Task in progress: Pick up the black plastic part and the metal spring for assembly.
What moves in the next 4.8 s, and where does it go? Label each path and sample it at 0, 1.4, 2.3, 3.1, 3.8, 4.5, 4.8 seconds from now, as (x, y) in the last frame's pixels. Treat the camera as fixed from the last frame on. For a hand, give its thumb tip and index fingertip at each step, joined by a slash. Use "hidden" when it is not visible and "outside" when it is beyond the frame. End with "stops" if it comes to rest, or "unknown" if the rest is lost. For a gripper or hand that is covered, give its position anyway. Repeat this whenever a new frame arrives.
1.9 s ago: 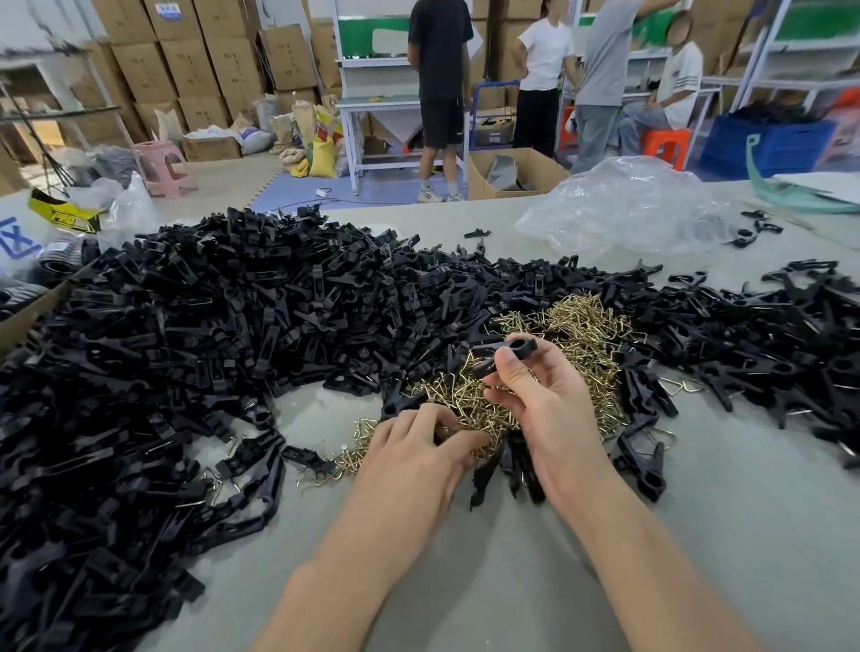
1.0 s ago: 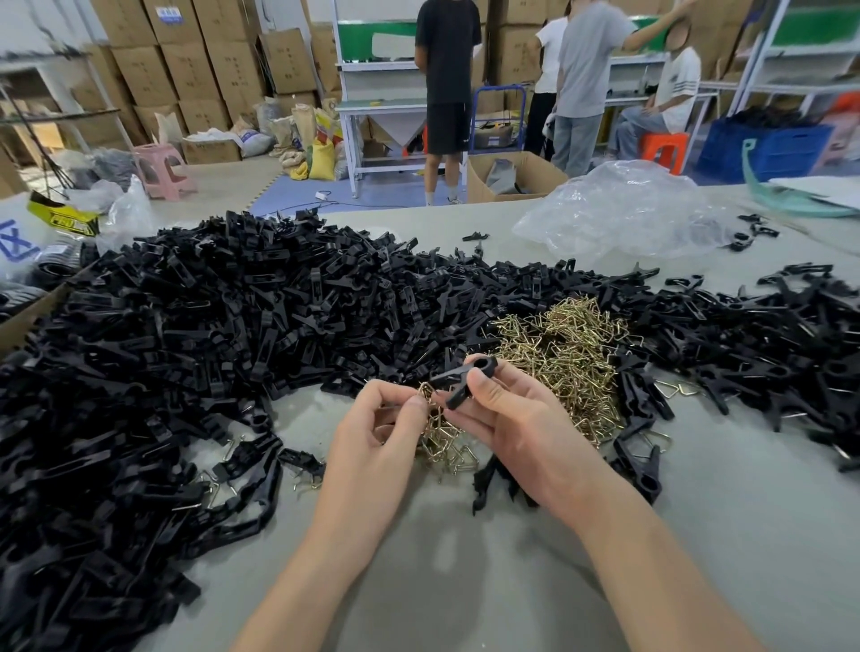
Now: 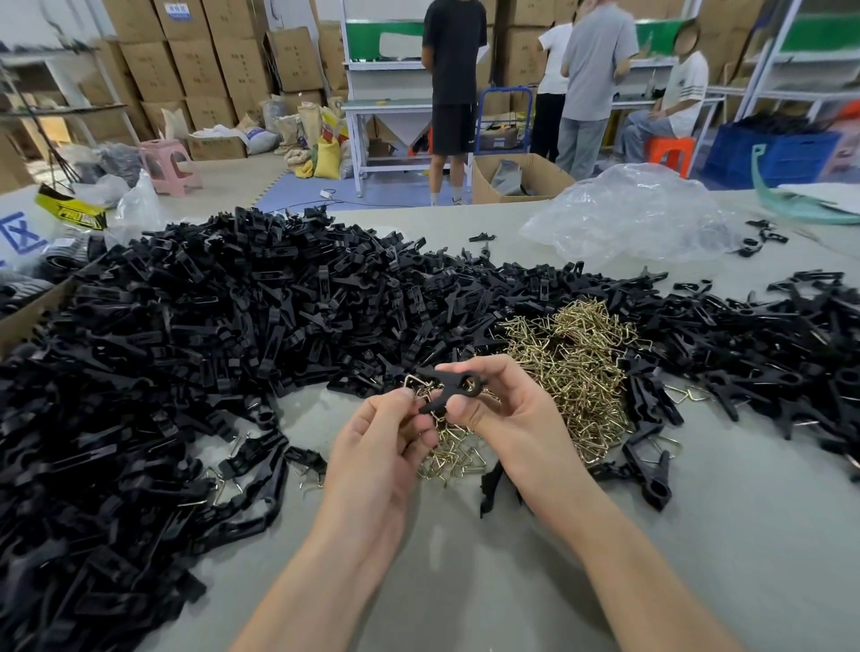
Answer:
black plastic clip: (447, 386) (423, 454) (422, 461) (429, 466) (440, 416) (710, 262) hidden
left hand: (413, 389)/(415, 397) (433, 389)/(464, 421) (438, 413)/(468, 417) (435, 396)/(448, 431) (411, 389)/(452, 398) (418, 405)/(435, 389) (424, 414)/(443, 398)
right hand: (443, 406)/(448, 375) (389, 449)/(380, 436) (391, 457)/(383, 447) (401, 476)/(407, 464) (423, 422)/(415, 408) (700, 274)/(719, 270) (646, 310)/(656, 286)

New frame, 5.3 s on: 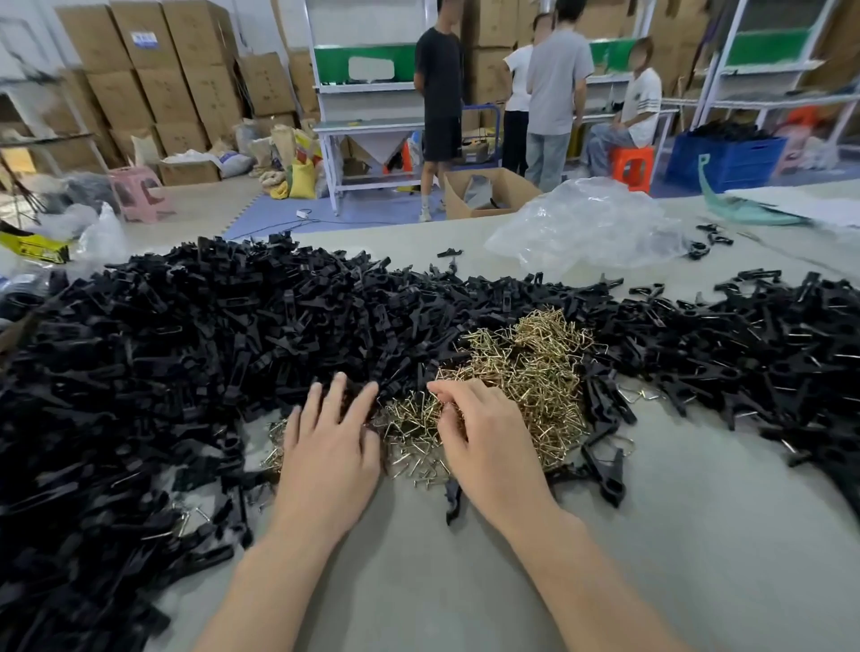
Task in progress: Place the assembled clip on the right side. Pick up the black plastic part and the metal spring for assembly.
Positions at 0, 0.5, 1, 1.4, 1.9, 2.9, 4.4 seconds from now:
black plastic clip half: hidden hidden (320, 419) (383, 415) (376, 436) (376, 436) hidden
black plastic clip half: hidden hidden hidden hidden hidden (301, 407) (392, 397)
left hand: (363, 422)/(370, 375) (350, 431)/(366, 413) (334, 409)/(339, 389) (371, 400)/(392, 390) (357, 404)/(367, 412) (306, 409)/(305, 384) (380, 409)/(396, 383)
right hand: (445, 406)/(429, 377) (445, 404)/(429, 381) (447, 405)/(424, 382) (391, 423)/(388, 382) (400, 420)/(401, 370) (456, 387)/(439, 360) (392, 417)/(388, 375)

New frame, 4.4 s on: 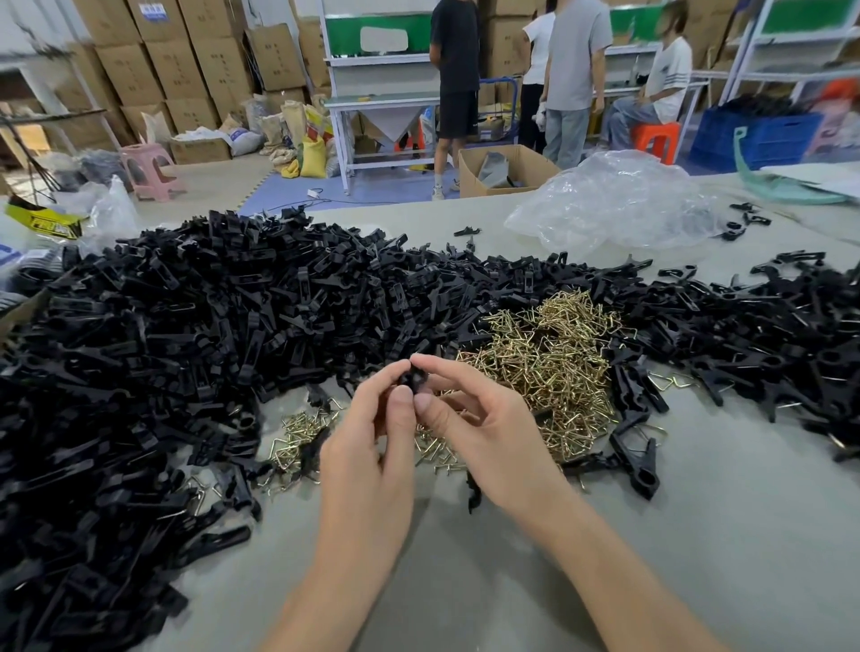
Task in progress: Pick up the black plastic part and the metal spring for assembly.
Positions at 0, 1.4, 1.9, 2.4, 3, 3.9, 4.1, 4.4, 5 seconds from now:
black plastic clip half: hidden (415, 405) (381, 413) (413, 383) (416, 386) (472, 352) (483, 350) (481, 350) (475, 356)
black plastic clip half: (414, 380) (483, 374) (458, 379) (438, 389) (433, 394) (481, 365) (488, 360) (488, 363) (481, 368)
left hand: (402, 393)/(419, 366) (386, 382)/(406, 384) (361, 373)/(406, 389) (403, 394)/(402, 366) (405, 394)/(408, 383) (454, 434)/(444, 400) (435, 426)/(429, 420) (409, 427)/(408, 425) (409, 407)/(414, 421)
right hand: (414, 401)/(409, 357) (486, 357)/(464, 339) (456, 375)/(443, 349) (433, 398)/(432, 350) (427, 403)/(424, 360) (483, 357)/(491, 338) (492, 357)/(501, 336) (491, 357)/(500, 336) (485, 360)/(489, 341)

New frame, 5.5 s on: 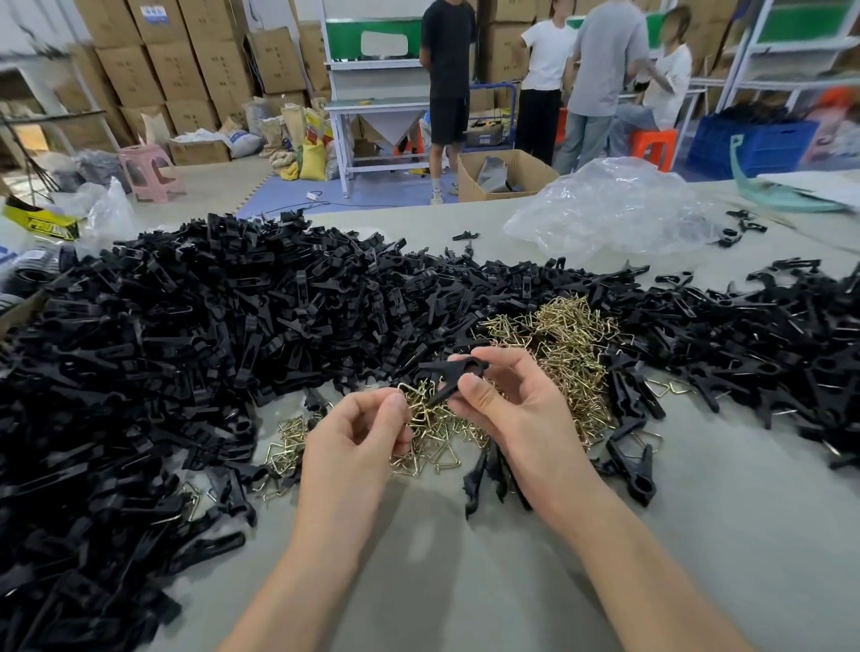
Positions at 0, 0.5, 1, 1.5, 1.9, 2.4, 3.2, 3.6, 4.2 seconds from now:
black plastic clip half: (445, 368) (423, 384) (416, 387) (415, 389) (412, 391) (401, 416) hidden hidden hidden
black plastic clip half: (453, 380) (429, 396) (424, 397) (421, 401) (419, 401) (407, 425) (411, 461) (409, 460) (425, 434)
left hand: (398, 396)/(409, 406) (393, 397)/(404, 412) (392, 393)/(399, 403) (389, 396)/(396, 414) (388, 397)/(392, 415) (397, 417)/(435, 425) (408, 392)/(452, 415) (403, 387)/(440, 407) (401, 394)/(457, 417)
right hand: (463, 382)/(466, 358) (431, 406)/(454, 384) (427, 409)/(449, 389) (425, 413)/(445, 389) (422, 412)/(444, 391) (400, 438)/(408, 422) (379, 472)/(379, 456) (375, 469)/(374, 454) (414, 442)/(400, 415)

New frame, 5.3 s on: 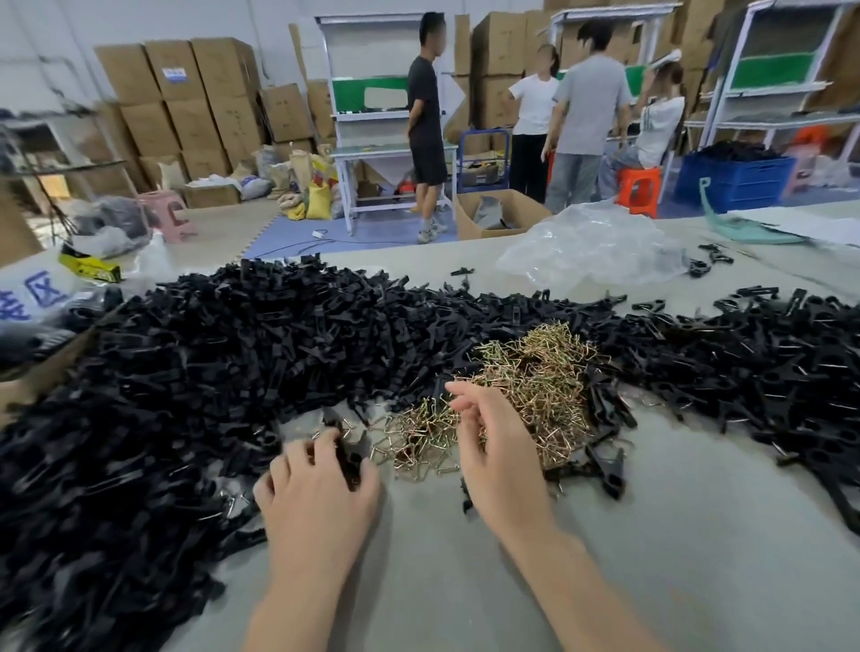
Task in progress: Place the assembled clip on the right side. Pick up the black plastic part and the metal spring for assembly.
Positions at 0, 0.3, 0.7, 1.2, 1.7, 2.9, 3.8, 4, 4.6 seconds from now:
black plastic clip: (347, 460) (338, 445) (429, 410) hidden hidden hidden hidden hidden hidden
black plastic clip half: hidden hidden hidden hidden hidden (398, 373) (405, 401) (399, 401) (401, 413)
black plastic clip half: hidden hidden hidden hidden hidden hidden (425, 413) (430, 411) (449, 397)
left hand: (361, 463)/(331, 439) (344, 450)/(332, 444) (395, 425)/(412, 418) (400, 438)/(405, 420) (399, 446)/(400, 427) (412, 375)/(412, 395) (418, 417)/(440, 411) (413, 411)/(428, 394) (412, 418)/(419, 389)
right hand: (466, 415)/(448, 387) (468, 416)/(449, 388) (417, 434)/(416, 398) (603, 324)/(595, 324) (456, 403)/(442, 377) (491, 393)/(476, 365) (431, 414)/(417, 389) (430, 417)/(425, 397) (449, 399)/(447, 369)

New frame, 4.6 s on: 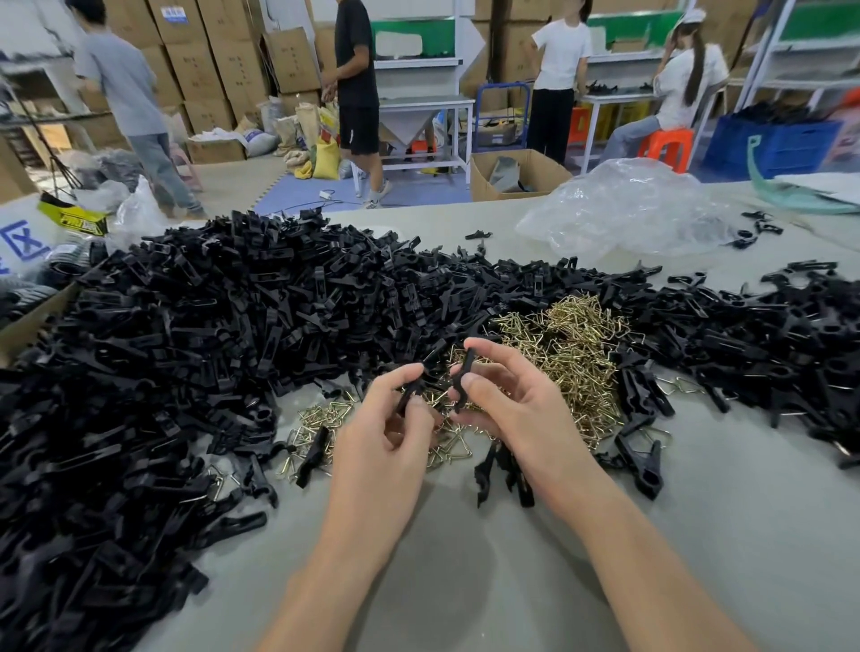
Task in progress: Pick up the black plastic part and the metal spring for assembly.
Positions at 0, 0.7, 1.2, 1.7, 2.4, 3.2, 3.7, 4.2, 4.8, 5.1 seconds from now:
black plastic clip half: (408, 394) (394, 393) (413, 371) (428, 375) (433, 380) (459, 364) (458, 365) (435, 383) (431, 389) (430, 401)
black plastic clip half: (464, 376) (457, 376) (452, 375) (448, 376) (448, 380) (466, 363) (464, 364) (440, 395) (435, 402) (434, 411)
left hand: (421, 400)/(430, 367) (407, 391)/(403, 348) (417, 394)/(416, 358) (431, 398)/(421, 368) (433, 399)/(436, 382) (424, 434)/(410, 422) (395, 393)/(414, 405) (396, 389)/(420, 379) (398, 395)/(422, 387) (402, 405)/(433, 402)
right hand: (464, 379)/(462, 345) (456, 386)/(454, 339) (449, 391)/(451, 342) (448, 391)/(449, 342) (448, 394)/(445, 350) (455, 385)/(453, 352) (453, 387)/(451, 354) (443, 406)/(441, 374) (434, 414)/(434, 384) (431, 423)/(428, 394)

